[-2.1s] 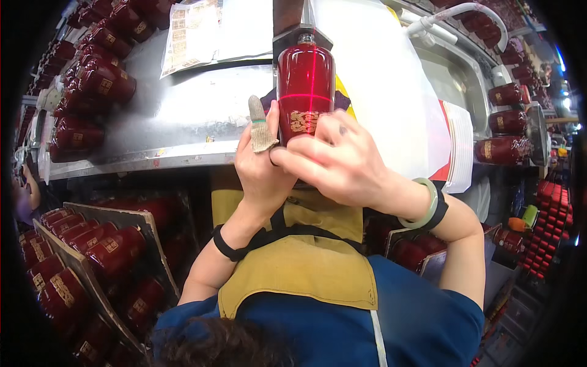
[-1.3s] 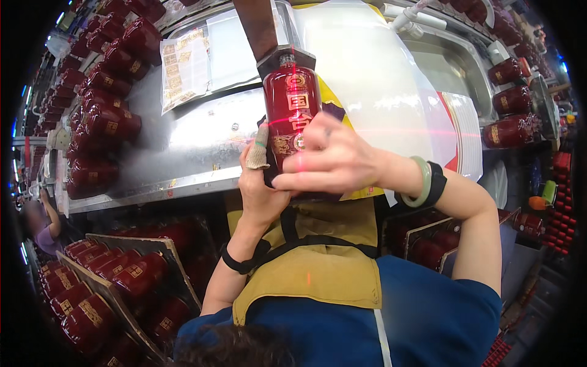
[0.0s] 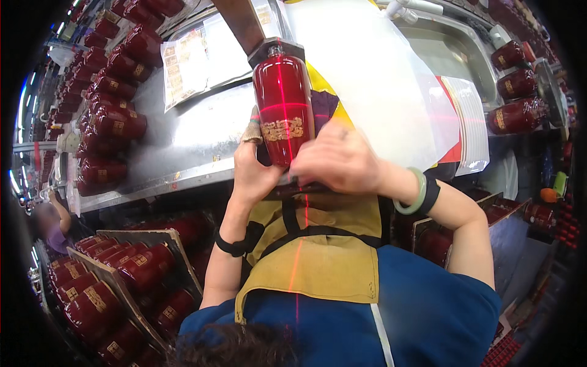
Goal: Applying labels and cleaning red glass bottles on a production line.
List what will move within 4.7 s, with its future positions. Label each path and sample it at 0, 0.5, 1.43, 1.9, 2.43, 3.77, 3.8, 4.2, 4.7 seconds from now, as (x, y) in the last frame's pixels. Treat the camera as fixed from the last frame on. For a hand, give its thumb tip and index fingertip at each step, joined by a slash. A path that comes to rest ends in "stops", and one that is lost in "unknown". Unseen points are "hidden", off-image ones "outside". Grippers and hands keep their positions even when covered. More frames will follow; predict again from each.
red glass bottle: (283, 107) (292, 108) (290, 111) (290, 111) (289, 107) (293, 117) stops
dark green scraper card: (288, 176) (372, 71) (355, 123) (361, 123) (297, 172) (328, 97) (327, 97) stops
square gold decal: hidden hidden hidden hidden (189, 89) (289, 106) (288, 105) (286, 100) (288, 100)
left hand: (291, 151)/(269, 114) (309, 168)/(289, 118) (220, 62)/(198, 59) (196, 93)/(187, 85) (196, 89)/(194, 70) (272, 96)/(258, 79) (271, 96)/(258, 78) (264, 92)/(265, 77) (271, 96)/(258, 78)
right hand: (306, 173)/(296, 170) (390, 70)/(387, 49) (327, 122)/(330, 105) (336, 120)/(339, 108) (296, 173)/(279, 160) (292, 96)/(307, 71) (292, 96)/(307, 70) (294, 86)/(307, 67) (291, 95)/(306, 67)

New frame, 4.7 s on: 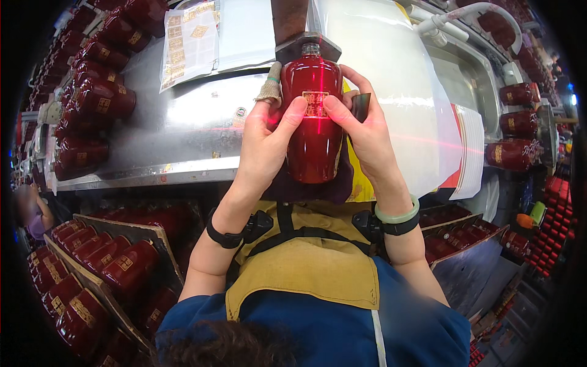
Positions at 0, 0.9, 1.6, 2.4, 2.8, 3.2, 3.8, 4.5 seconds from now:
dark green scraper card: (360, 106) (360, 104) (359, 106) (335, 153) (336, 154) (335, 154) (315, 100) (305, 172)
left hand: (301, 99)/(281, 70) (301, 99)/(285, 69) (300, 99)/(281, 70) (302, 107)/(285, 73) (305, 105)/(284, 72) (304, 106)/(290, 74) (321, 117)/(295, 84) (314, 169)/(275, 112)
right hand: (323, 101)/(338, 70) (320, 102)/(337, 71) (320, 103)/(338, 73) (333, 136)/(335, 122) (335, 134)/(336, 121) (332, 137)/(335, 122) (330, 95)/(299, 69) (332, 178)/(312, 182)

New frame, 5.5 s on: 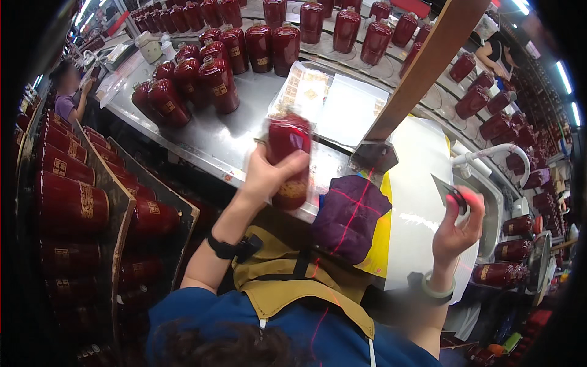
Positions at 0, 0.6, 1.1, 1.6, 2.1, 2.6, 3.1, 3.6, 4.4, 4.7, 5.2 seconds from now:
red glass bottle: (289, 161) (187, 104) (192, 109) stops
red glass bottle: (285, 50) (285, 50) (279, 39) (270, 36) (349, 202) (363, 191) (358, 194) (358, 193) (362, 192) (359, 195) (360, 197)
dark green scraper card: (449, 193) (410, 215) (411, 236) (383, 239) (361, 252) (362, 242) (362, 234) (369, 231) (398, 180) stops
long gold lettering decal: hidden hidden hidden hidden hidden hidden hidden hidden (376, 193) (371, 181) (370, 185)
left hand: (306, 158)/(296, 143) (206, 90)/(166, 100) (309, 44)/(285, 27) (287, 38)/(267, 16) (364, 177)/(365, 147) (371, 168)/(366, 152) (370, 133)/(373, 124) (326, 138)/(333, 134) (370, 191)/(361, 156) (366, 194)/(360, 172) (365, 193)/(359, 167)
right hand: (448, 194)/(459, 190) (416, 215)/(416, 207) (399, 233)/(406, 226) (365, 228)/(377, 219) (341, 241)/(377, 204) (338, 235)/(385, 186) (344, 235)/(381, 200) (346, 229)/(386, 194) (384, 170)/(386, 162) (379, 163)/(383, 162) (380, 166)/(385, 164)

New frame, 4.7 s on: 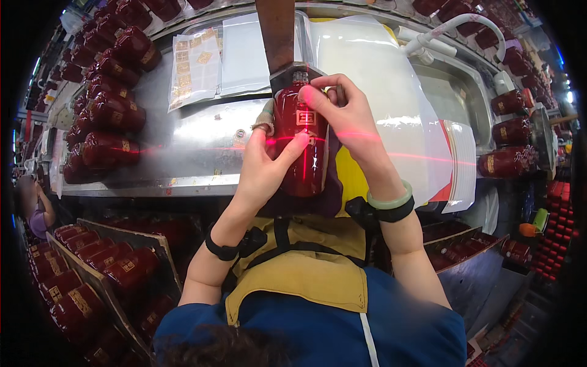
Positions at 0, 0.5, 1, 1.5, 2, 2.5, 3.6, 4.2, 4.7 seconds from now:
dark green scraper card: (339, 95) (341, 97) (340, 100) (340, 100) (341, 99) (347, 130) (338, 92) (342, 81) (346, 137)
long gold lettering decal: (305, 118) (306, 127) (307, 133) (307, 133) (308, 132) (307, 133) (309, 130) (308, 127) (306, 125)
left hand: (304, 138)/(290, 112) (300, 138)/(284, 109) (303, 142)/(287, 114) (303, 142)/(286, 114) (303, 141)/(286, 110) (293, 120)/(280, 98) (308, 125)/(284, 97) (290, 126)/(284, 103) (298, 138)/(281, 105)
right hand: (302, 93)/(312, 88) (305, 96)/(314, 90) (299, 102)/(314, 92) (299, 100)/(313, 92) (301, 99)/(313, 90) (309, 126)/(325, 99) (346, 85)/(348, 62) (341, 73)/(335, 58) (309, 142)/(325, 104)

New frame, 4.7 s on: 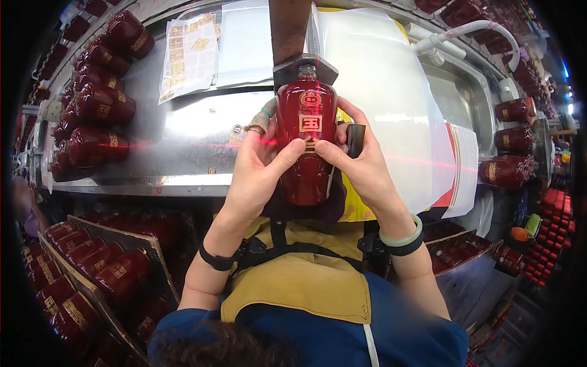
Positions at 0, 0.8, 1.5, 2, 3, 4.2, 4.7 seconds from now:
dark green scraper card: (355, 139) (337, 111) (337, 119) (337, 125) (422, 190) (393, 99) (393, 52)
bunch of white backing sheets: (385, 101) (385, 101) (385, 101) (385, 101) (391, 102) (377, 53) (352, 38)
pale blue backing sheet: (246, 44) (246, 44) (246, 44) (246, 44) (246, 44) (268, 22) (331, 31)
left hand: (305, 140)/(285, 100) (298, 141)/(284, 104) (227, 116)/(268, 100) (306, 184)/(309, 112) (250, 96)/(232, 58) (260, 29)/(265, 25) (330, 22)/(328, 19)
right hand: (315, 144)/(333, 102) (364, 119)/(348, 108) (309, 159)/(297, 150) (345, 135)/(354, 113) (422, 196)/(418, 188) (391, 102)/(389, 91) (389, 58)/(382, 48)

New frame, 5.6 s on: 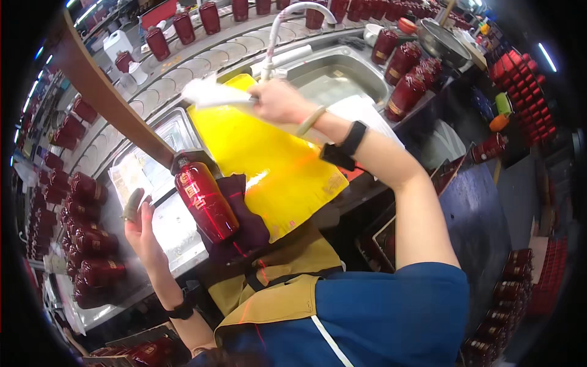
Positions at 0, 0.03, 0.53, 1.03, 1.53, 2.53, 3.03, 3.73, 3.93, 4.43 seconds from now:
red glass bottle: (205, 200) (205, 200) (205, 200) (205, 200) (205, 200) (199, 203) (205, 204) (203, 225) (202, 238) (199, 240)
dark green scraper card: (254, 98) (267, 89) hidden hidden hidden hidden hidden hidden hidden hidden
bunch of white backing sheets: (218, 94) (229, 85) (432, 125) (441, 138) (441, 138) (441, 138) (441, 138) hidden hidden hidden
left hand: (145, 203)/(139, 190) (146, 203)/(139, 189) (155, 202)/(149, 189) (162, 206)/(157, 194) (159, 240)/(163, 220) (166, 243)/(171, 227) (177, 243)/(181, 227) (177, 269)/(177, 251) (198, 253)/(182, 257) (199, 254)/(180, 256)
right hand: (260, 107)/(256, 100) (267, 99)/(262, 91) (457, 130)/(460, 126) (416, 134)/(417, 144) (340, 215)/(343, 213) (358, 188)/(352, 190) (351, 104)/(353, 103) (331, 81)/(333, 78) (335, 81)/(339, 77) (330, 87)/(335, 81)

